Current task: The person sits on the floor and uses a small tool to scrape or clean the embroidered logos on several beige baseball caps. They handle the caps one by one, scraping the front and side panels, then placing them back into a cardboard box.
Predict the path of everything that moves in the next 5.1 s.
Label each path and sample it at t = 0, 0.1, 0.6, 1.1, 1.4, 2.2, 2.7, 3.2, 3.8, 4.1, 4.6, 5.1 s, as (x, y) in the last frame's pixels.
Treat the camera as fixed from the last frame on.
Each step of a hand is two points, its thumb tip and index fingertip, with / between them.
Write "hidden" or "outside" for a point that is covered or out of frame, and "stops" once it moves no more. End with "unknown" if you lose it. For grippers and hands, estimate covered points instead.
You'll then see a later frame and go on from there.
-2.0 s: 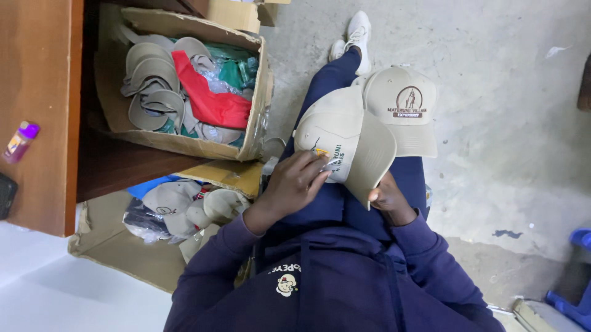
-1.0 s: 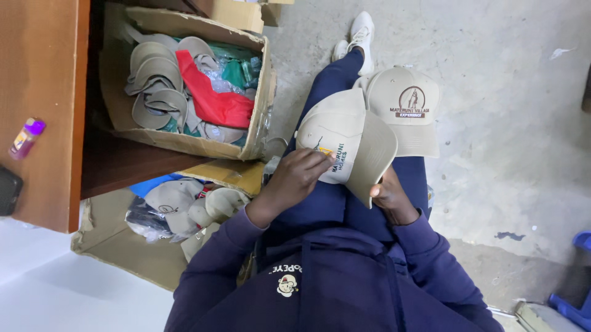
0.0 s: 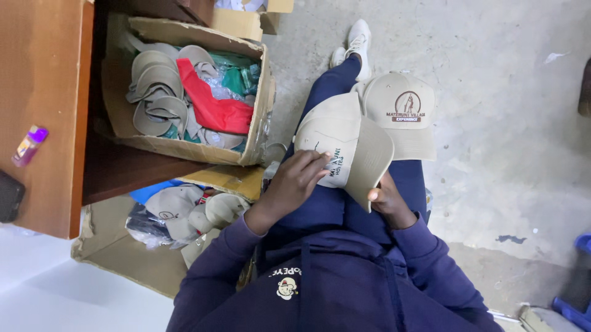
beige cap with yellow Materuni Homes logo: (344, 149) (344, 149) (338, 153) (340, 156) (340, 155) (338, 157) (339, 150) (344, 150) (341, 147) (343, 146) (342, 147) (320, 141)
left hand: (331, 175)/(332, 165) (331, 174)/(334, 166) (340, 246)/(345, 251) (335, 172)/(346, 152) (341, 174)/(349, 152) (340, 213)/(355, 198) (322, 178)/(334, 163) (323, 184)/(322, 160) (320, 180)/(331, 169) (322, 180)/(336, 167) (324, 182)/(337, 170) (338, 207)/(344, 185)
right hand: (369, 198)/(362, 150) (366, 199)/(359, 147) (379, 176)/(355, 159) (365, 169)/(344, 160) (367, 170)/(345, 163) (386, 163)/(357, 160) (378, 183)/(364, 156) (376, 195)/(364, 157) (373, 196)/(357, 147) (374, 189)/(357, 144) (374, 192)/(357, 149) (351, 197)/(335, 176)

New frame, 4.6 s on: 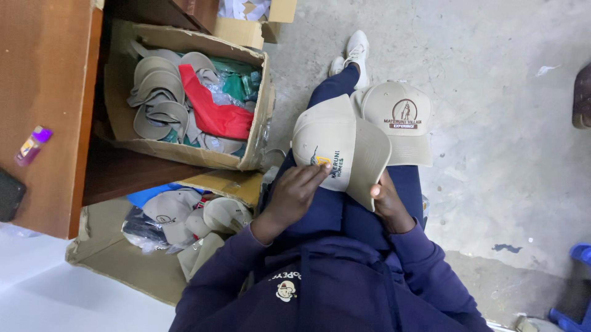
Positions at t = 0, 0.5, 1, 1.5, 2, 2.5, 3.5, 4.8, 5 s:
beige cap with yellow Materuni Homes logo: (341, 149) (319, 145) (207, 223) (221, 222) stops
beige cap with brown Materuni Village logo: (397, 121) (397, 121) (397, 121) (384, 132) (376, 146) (376, 151) (367, 162) (356, 160) (356, 159)
small pink thread snips: hidden hidden hidden hidden (330, 138) hidden hidden (313, 161) (316, 158)
left hand: (322, 184)/(335, 173) (336, 208)/(342, 187) (247, 210)/(245, 210) (323, 160)/(333, 146) (337, 148)/(344, 129) (337, 158)/(347, 141) (326, 151)/(335, 137) (312, 170)/(327, 169) (316, 172)/(330, 163)
right hand: (372, 194)/(355, 153) (348, 201)/(333, 179) (399, 184)/(385, 184) (419, 165)/(412, 164) (408, 178)/(393, 156) (397, 170)/(381, 156) (420, 184)/(387, 163) (390, 187)/(368, 168) (382, 196)/(365, 172)

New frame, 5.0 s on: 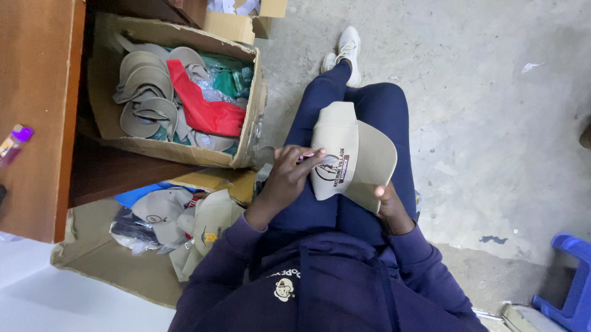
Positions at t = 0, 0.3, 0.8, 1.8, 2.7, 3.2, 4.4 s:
small pink thread snips: (312, 156) (317, 159) (317, 167) (322, 167) (321, 179) (329, 179) (315, 171)
left hand: (312, 170)/(327, 160) (314, 172)/(329, 161) (317, 183)/(329, 166) (318, 181)/(334, 172) (316, 192)/(321, 176) (325, 195)/(330, 182) (314, 187)/(315, 172)
right hand: (378, 193)/(361, 169) (375, 195)/(361, 172) (386, 174)/(359, 157) (390, 176)/(360, 157) (402, 176)/(368, 164) (402, 174)/(368, 160) (409, 184)/(379, 162)

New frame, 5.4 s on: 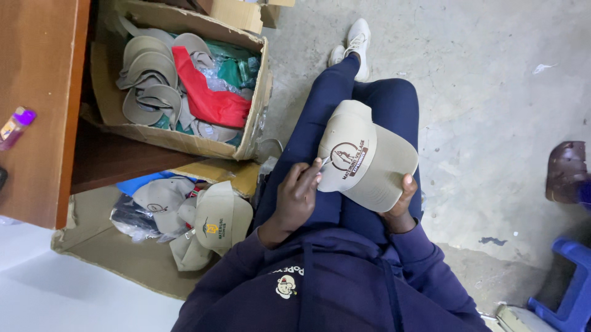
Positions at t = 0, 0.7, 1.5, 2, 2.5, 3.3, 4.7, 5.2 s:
small pink thread snips: (322, 164) (324, 164) (326, 167) (323, 162) (325, 160) (326, 161) (331, 153) (329, 151)
left hand: (320, 181)/(322, 166) (322, 178)/(324, 163) (317, 183)/(334, 170) (317, 180)/(332, 166) (325, 175)/(332, 167) (330, 175)/(337, 168) (331, 164)/(330, 152) (329, 160)/(329, 149)
right hand: (415, 185)/(389, 164) (403, 191)/(382, 152) (412, 168)/(380, 150) (401, 159)/(374, 142) (405, 155)/(376, 140) (397, 160)/(366, 145) (374, 206)/(361, 168) (380, 201)/(369, 165)

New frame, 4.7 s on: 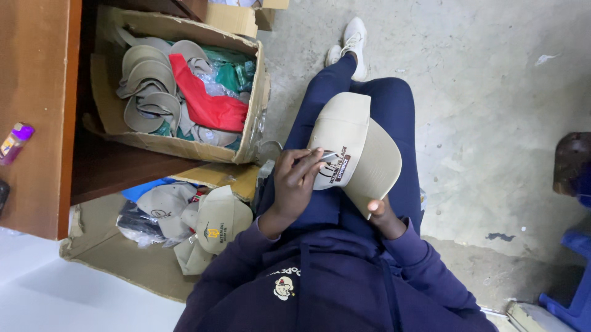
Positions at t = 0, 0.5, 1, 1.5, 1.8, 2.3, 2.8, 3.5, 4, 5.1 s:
beige cap with brown Materuni Village logo: (355, 150) (356, 150) (356, 151) (354, 151) (356, 151) (352, 149) (354, 149) (357, 150) (357, 141) (156, 227)
small pink thread snips: (324, 157) (323, 155) (328, 156) (326, 160) (328, 160) (321, 163) (326, 156) (302, 156) (285, 157) (200, 130)
left hand: (324, 167)/(323, 155) (322, 164)/(322, 153) (326, 166)/(327, 155) (324, 169)/(328, 159) (326, 169)/(327, 156) (330, 171)/(329, 156) (324, 168)/(326, 154) (290, 146)/(283, 119) (300, 150)/(303, 122) (211, 137)/(218, 132)
right hand: (369, 208)/(356, 170) (375, 204)/(363, 167) (376, 195)/(363, 168) (375, 200)/(364, 169) (370, 208)/(360, 169) (365, 212)/(358, 172) (377, 195)/(364, 164) (400, 179)/(383, 155) (369, 198)/(369, 160) (340, 159)/(335, 162)

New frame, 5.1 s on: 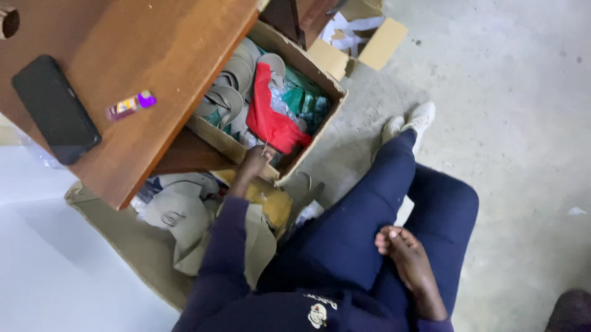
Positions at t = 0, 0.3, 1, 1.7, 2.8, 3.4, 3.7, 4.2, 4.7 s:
small pink thread snips: (265, 148) hidden hidden (284, 163) hidden (334, 125) (319, 122) hidden hidden
beige cap with brown round logo: hidden hidden (246, 113) (305, 116) (375, 128) (407, 134) (409, 141) (402, 140) (405, 134)
beige cap with brown round logo: hidden hidden hidden hidden (257, 101) (363, 167) (368, 180) (361, 173) (360, 160)
red cap: (272, 120) (272, 120) (285, 93) (276, 72) stops
left hand: (272, 158)/(281, 156) (282, 121)/(279, 109) (251, 125)/(249, 119) (290, 158)/(309, 171) (256, 124)/(261, 109) (343, 129)/(356, 105) (336, 116)/(341, 128) (254, 104)/(248, 94) (245, 113)/(236, 108)
right hand: (392, 238)/(384, 237) (382, 220)/(378, 232) (379, 220)/(377, 234) (345, 186)/(334, 179) (370, 160)/(367, 174) (418, 164)/(395, 164) (391, 191)/(388, 178) (384, 181)/(379, 175) (385, 171)/(380, 162)

